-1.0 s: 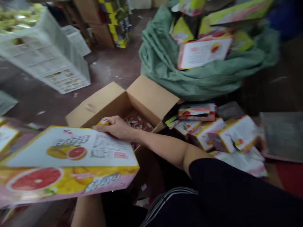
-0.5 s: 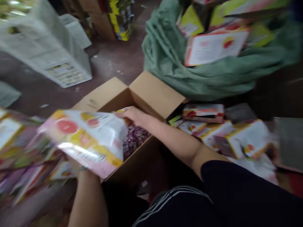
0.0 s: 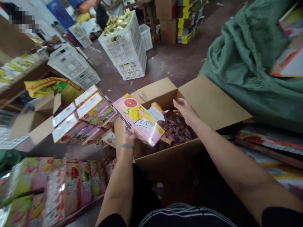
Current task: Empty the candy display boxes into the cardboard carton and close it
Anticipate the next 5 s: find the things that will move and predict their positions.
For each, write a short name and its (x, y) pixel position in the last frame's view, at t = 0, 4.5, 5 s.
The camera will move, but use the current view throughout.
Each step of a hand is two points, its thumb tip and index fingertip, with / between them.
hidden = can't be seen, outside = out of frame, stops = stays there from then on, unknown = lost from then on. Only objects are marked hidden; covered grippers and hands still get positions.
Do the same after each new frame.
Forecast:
green and pink guava candy box: hidden (148, 144) (137, 129)
right hand: (171, 101)/(175, 100) (151, 111)/(160, 124) unknown

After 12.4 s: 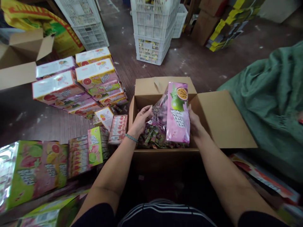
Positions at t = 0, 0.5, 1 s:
purple passion fruit candy box: (176, 113) (159, 104) (169, 103)
left hand: (153, 108)/(152, 107) (142, 111)/(142, 110) (138, 102)/(146, 106)

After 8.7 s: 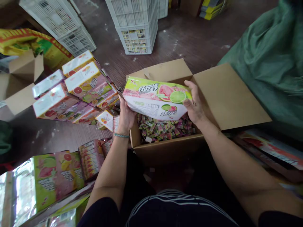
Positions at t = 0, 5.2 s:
left hand: (122, 95)/(137, 93) (136, 99)/(142, 97)
right hand: (187, 98)/(187, 80) (195, 82)/(188, 90)

